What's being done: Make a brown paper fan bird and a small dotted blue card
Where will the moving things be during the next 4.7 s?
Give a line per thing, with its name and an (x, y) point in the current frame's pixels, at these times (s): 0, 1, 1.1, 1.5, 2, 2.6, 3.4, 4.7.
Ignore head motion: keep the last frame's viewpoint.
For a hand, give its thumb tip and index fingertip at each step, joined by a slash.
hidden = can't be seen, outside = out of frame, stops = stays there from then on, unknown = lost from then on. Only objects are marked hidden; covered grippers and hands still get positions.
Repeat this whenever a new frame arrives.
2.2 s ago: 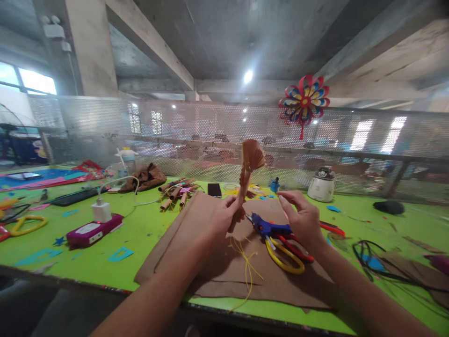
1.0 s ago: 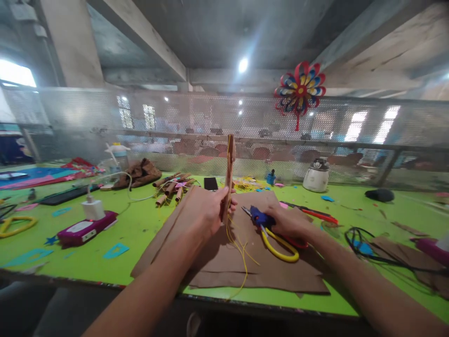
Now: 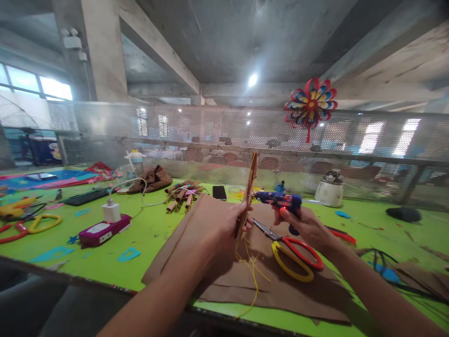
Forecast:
brown paper fan bird with yellow string: (248, 190) (247, 192) (247, 192) (247, 191) (250, 193) (253, 194) (270, 201) (263, 198)
blue hot glue gun: (281, 200) (278, 202) (278, 202) (279, 202) (281, 199) (279, 226) stops
right hand: (282, 212)/(278, 222) (279, 215)/(277, 223) (279, 215)/(277, 224) (278, 213)/(278, 226) (280, 209)/(282, 217) (284, 212)/(282, 210) (280, 208)/(278, 205) (271, 222)/(263, 210)

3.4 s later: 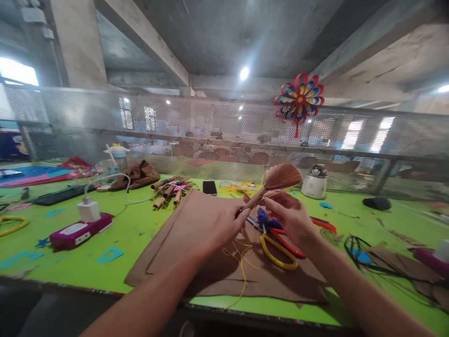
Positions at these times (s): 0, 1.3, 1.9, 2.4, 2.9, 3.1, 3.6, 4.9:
brown paper fan bird with yellow string: (258, 196) (251, 192) (250, 191) (250, 190) (250, 189) (250, 189) (250, 189) (244, 190)
left hand: (250, 212)/(250, 218) (250, 207)/(252, 216) (248, 206)/(252, 216) (248, 206)/(248, 219) (247, 207)/(247, 220) (247, 207)/(248, 218) (246, 207)/(247, 218) (245, 204)/(247, 206)
right hand: (267, 202)/(265, 199) (258, 216)/(250, 204) (259, 220)/(250, 203) (259, 221)/(251, 201) (260, 221)/(250, 201) (260, 221)/(251, 201) (261, 221)/(250, 201) (270, 209)/(262, 197)

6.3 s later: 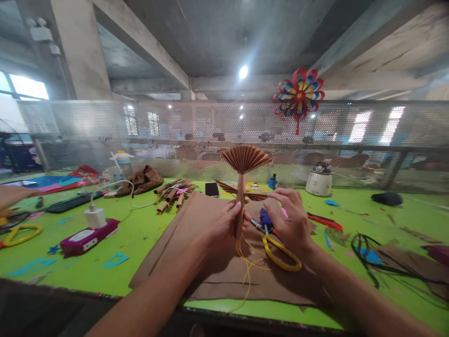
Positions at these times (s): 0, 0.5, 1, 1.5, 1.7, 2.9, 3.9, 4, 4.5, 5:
brown paper fan bird with yellow string: (241, 187) (251, 194) (254, 195) (254, 195) (254, 195) (242, 192) (236, 190) stops
left hand: (243, 203)/(246, 208) (251, 210)/(256, 212) (252, 211)/(257, 215) (253, 212)/(258, 219) (254, 212)/(258, 218) (246, 209)/(248, 209) (241, 204)/(242, 205) (241, 204)/(241, 205) stops
right hand: (268, 205)/(266, 197) (261, 209)/(258, 203) (263, 209)/(260, 208) stops

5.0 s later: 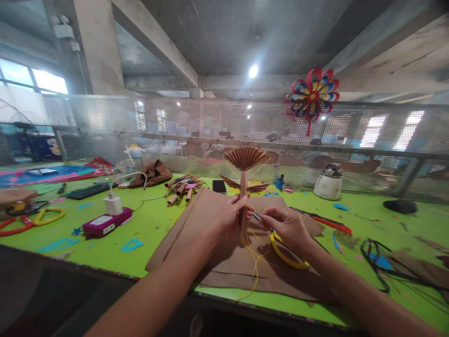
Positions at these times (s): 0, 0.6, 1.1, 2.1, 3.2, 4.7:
brown paper fan bird with yellow string: (243, 185) (252, 186) (263, 194) (248, 190) stops
blue hot glue gun: (280, 217) (280, 217) (280, 217) (280, 217) (276, 216) (292, 200)
left hand: (248, 198)/(249, 201) (255, 200)/(256, 207) (263, 209)/(261, 213) (249, 196)/(255, 204) (256, 206)/(257, 209) (254, 205)/(255, 208)
right hand: (261, 216)/(263, 221) (292, 196)/(290, 195) (269, 210)/(264, 209) (275, 208)/(274, 212) (284, 226)/(284, 221) (291, 208)/(288, 208)

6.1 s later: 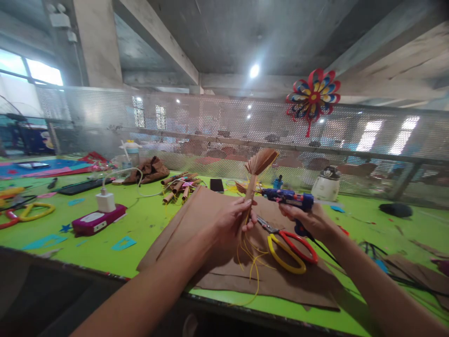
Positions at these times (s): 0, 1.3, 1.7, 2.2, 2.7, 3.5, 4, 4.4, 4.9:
blue hot glue gun: (290, 198) (290, 200) (290, 199) (290, 200) (291, 199) (286, 202) (284, 204) (279, 218) (279, 218)
left hand: (253, 202)/(256, 205) (252, 203)/(256, 205) (251, 202)/(256, 205) (251, 202)/(256, 205) (252, 203)/(256, 205) (247, 197)/(251, 201) (252, 201)/(252, 204) (253, 202)/(254, 206) (264, 212)/(261, 212)
right hand: (283, 207)/(287, 213) (283, 211)/(286, 215) (284, 210)/(289, 215) (283, 212)/(284, 213) (283, 210)/(284, 212) (282, 210)/(283, 211) (280, 209)/(286, 207) (286, 211)/(286, 205) (266, 220)/(263, 225)

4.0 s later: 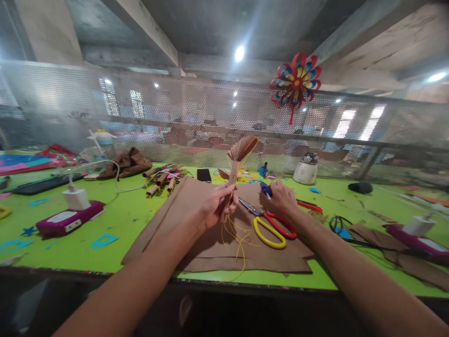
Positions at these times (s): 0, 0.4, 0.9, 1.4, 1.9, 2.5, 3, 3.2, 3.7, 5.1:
brown paper fan bird with yellow string: (233, 174) (235, 176) (242, 181) (238, 181) (234, 176) (244, 182) (250, 184) (250, 184) (249, 185) (245, 182)
blue hot glue gun: (267, 190) (260, 201) stops
small brown paper strip: hidden hidden hidden (253, 200) (250, 194) (259, 186) (263, 182) (264, 182) (265, 183) (266, 186)
left hand: (236, 189)/(237, 192) (238, 190)/(239, 194) (248, 198)/(246, 199) (247, 202)/(244, 201) (246, 198)/(241, 197) (248, 198)/(248, 200) (251, 200)/(251, 205) (252, 199)/(251, 206) (253, 200)/(253, 203) (253, 199)/(252, 203)
right hand: (264, 196)/(269, 193) (269, 197)/(269, 191) (251, 206)/(248, 211) (251, 208)/(246, 196) (257, 191)/(256, 190) (261, 186)/(259, 186) (262, 184)/(261, 186) (262, 184)/(262, 186) (261, 184)/(261, 186) (257, 186)/(257, 188)

